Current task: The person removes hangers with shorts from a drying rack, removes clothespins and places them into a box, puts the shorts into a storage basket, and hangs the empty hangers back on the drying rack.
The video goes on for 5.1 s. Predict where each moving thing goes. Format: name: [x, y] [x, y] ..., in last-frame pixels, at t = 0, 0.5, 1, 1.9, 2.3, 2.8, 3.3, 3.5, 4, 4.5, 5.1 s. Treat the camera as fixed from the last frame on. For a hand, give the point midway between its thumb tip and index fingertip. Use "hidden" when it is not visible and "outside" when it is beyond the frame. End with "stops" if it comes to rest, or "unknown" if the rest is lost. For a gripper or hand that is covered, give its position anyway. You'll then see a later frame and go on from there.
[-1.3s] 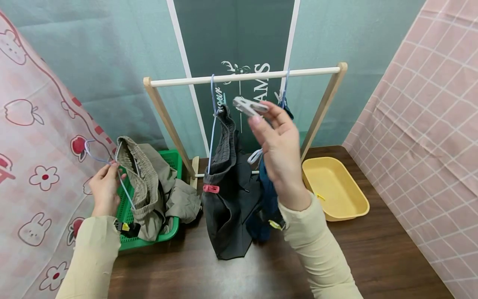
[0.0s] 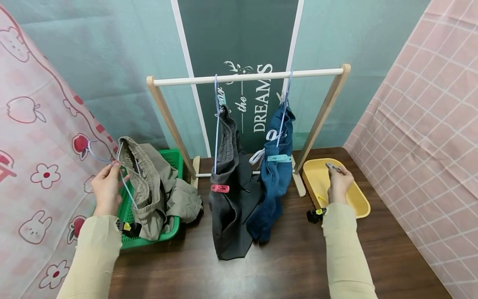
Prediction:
light grey clothespin: [333, 168] [329, 193] [325, 195] stops
light blue wire hanger: [122, 176] [123, 175] [121, 177] [105, 172] [97, 167] [91, 164] [95, 164] [98, 166] stops
left hand: [118, 161] [122, 163] [125, 167] [104, 172] [96, 169] [85, 167] [87, 166] [91, 167] [94, 168] [85, 170] [89, 170]
right hand: [341, 167] [340, 195] [336, 202] [338, 206] [338, 208] [350, 187] [357, 152] [353, 140] [326, 121] [286, 124] [226, 159]

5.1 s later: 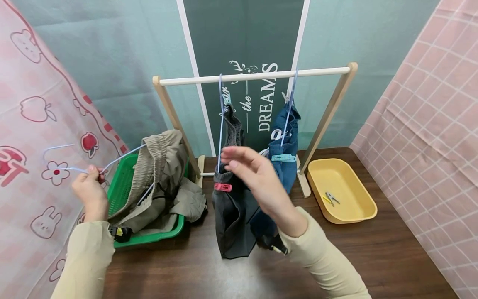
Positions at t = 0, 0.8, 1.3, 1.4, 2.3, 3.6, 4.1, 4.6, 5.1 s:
khaki shorts: [160, 184] [165, 189] [167, 193] [166, 193] [163, 192] [160, 189] [163, 190] [161, 192] [160, 191]
light blue wire hanger: [108, 165] [130, 168] [137, 173] [138, 173] [142, 171] [136, 169] [137, 172] [133, 174] [133, 174]
left hand: [96, 168] [121, 168] [128, 171] [128, 172] [136, 167] [116, 161] [120, 169] [113, 177] [112, 176]
right hand: [229, 158] [172, 204] [197, 183] [199, 182] [200, 180] [203, 183] [203, 185] [202, 185] [198, 188]

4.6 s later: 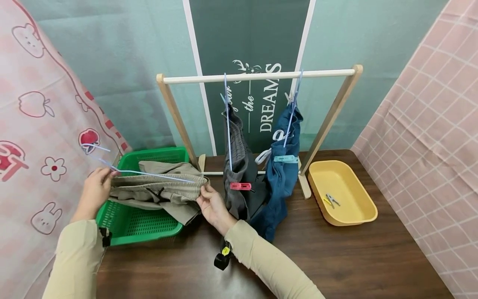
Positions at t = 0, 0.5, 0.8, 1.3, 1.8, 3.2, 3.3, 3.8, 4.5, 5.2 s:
khaki shorts: [163, 190] [161, 190] [161, 190] [160, 190] [159, 191] [160, 198] [161, 198] [162, 199] [179, 198] [179, 198]
light blue wire hanger: [134, 172] [134, 172] [134, 172] [134, 170] [135, 169] [153, 151] [153, 151] [157, 147] [167, 148] [171, 143]
left hand: [115, 174] [114, 173] [115, 172] [116, 171] [116, 170] [142, 158] [142, 158] [148, 156] [161, 159] [165, 154]
right hand: [204, 184] [200, 187] [200, 187] [197, 189] [190, 195] [188, 208] [190, 205] [183, 197] [212, 171] [351, 87]

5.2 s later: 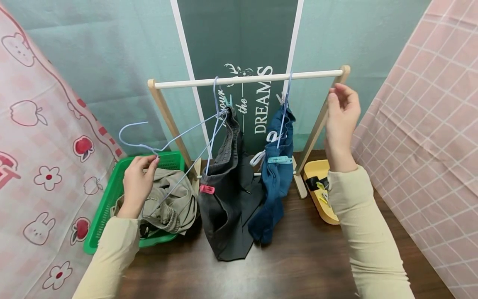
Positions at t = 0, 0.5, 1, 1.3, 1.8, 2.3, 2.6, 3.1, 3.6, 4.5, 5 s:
light blue wire hanger: [165, 147] [162, 146] [168, 147] [172, 146] [176, 141] [178, 133] [179, 126] [176, 116] stops
left hand: [159, 158] [156, 158] [163, 158] [168, 156] [173, 154] [175, 144] [176, 138] [175, 129] [175, 131] [171, 131] [194, 135]
right hand: [339, 87] [343, 92] [335, 93] [334, 94] [333, 97] [332, 96] [332, 97] stops

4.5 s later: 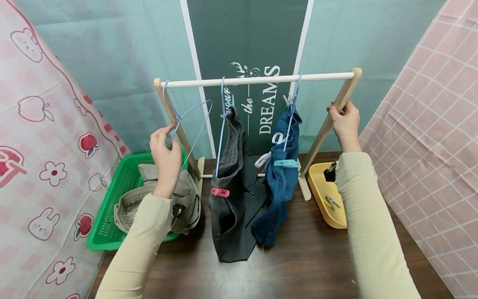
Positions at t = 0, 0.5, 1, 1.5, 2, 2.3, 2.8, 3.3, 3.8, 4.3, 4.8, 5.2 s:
dark grey shorts: [236, 191] [236, 191] [236, 191] [236, 191] [235, 191] [234, 191] [233, 187] [227, 180] [221, 178] [215, 177] [210, 179] [198, 176]
light blue wire hanger: [223, 122] [223, 122] [223, 122] [223, 122] [223, 122] [223, 121] [219, 117] [211, 111] [199, 113] [180, 119] [166, 128] [130, 127]
red clothespin: [220, 193] [220, 193] [220, 193] [220, 193] [218, 193] [217, 193] [207, 196] [187, 197] [165, 200] [148, 203] [130, 209] [111, 213]
light blue clothespin: [232, 100] [232, 100] [232, 100] [232, 100] [233, 100] [233, 100] [235, 94] [236, 88] [243, 91] [235, 94] [229, 99] [206, 93]
left hand: [177, 131] [200, 136] [220, 142] [226, 142] [225, 143] [225, 143] [219, 142] [207, 139] [186, 140] [166, 145] [147, 152] [118, 155]

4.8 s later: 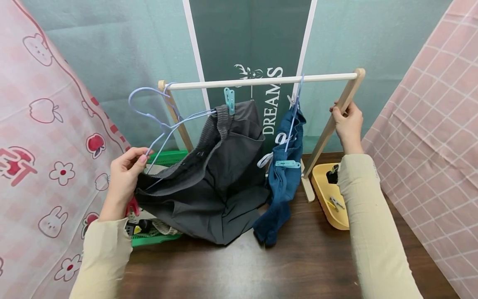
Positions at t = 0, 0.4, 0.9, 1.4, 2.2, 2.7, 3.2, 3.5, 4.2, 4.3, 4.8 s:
dark grey shorts: [212, 179] [200, 176] [173, 166] [161, 172] [166, 188] [171, 200] [159, 192] [154, 185] [126, 147] [117, 142] [108, 144]
light blue wire hanger: [169, 129] [134, 128] [61, 127] [56, 139] [87, 155] [111, 164] [75, 149] [63, 139] [17, 118] [8, 121] [18, 126]
red clothespin: [133, 207] [114, 210] [79, 220] [70, 232] [75, 241] [86, 241] [82, 228] [82, 222] [92, 200] [92, 197] [100, 193]
light blue clothespin: [230, 100] [207, 94] [125, 67] [113, 82] [135, 117] [148, 142] [108, 114] [96, 95] [20, 56] [12, 53] hidden
left hand: [150, 152] [122, 155] [65, 163] [59, 172] [81, 187] [102, 190] [77, 179] [68, 170] [45, 150] [41, 149] [49, 143]

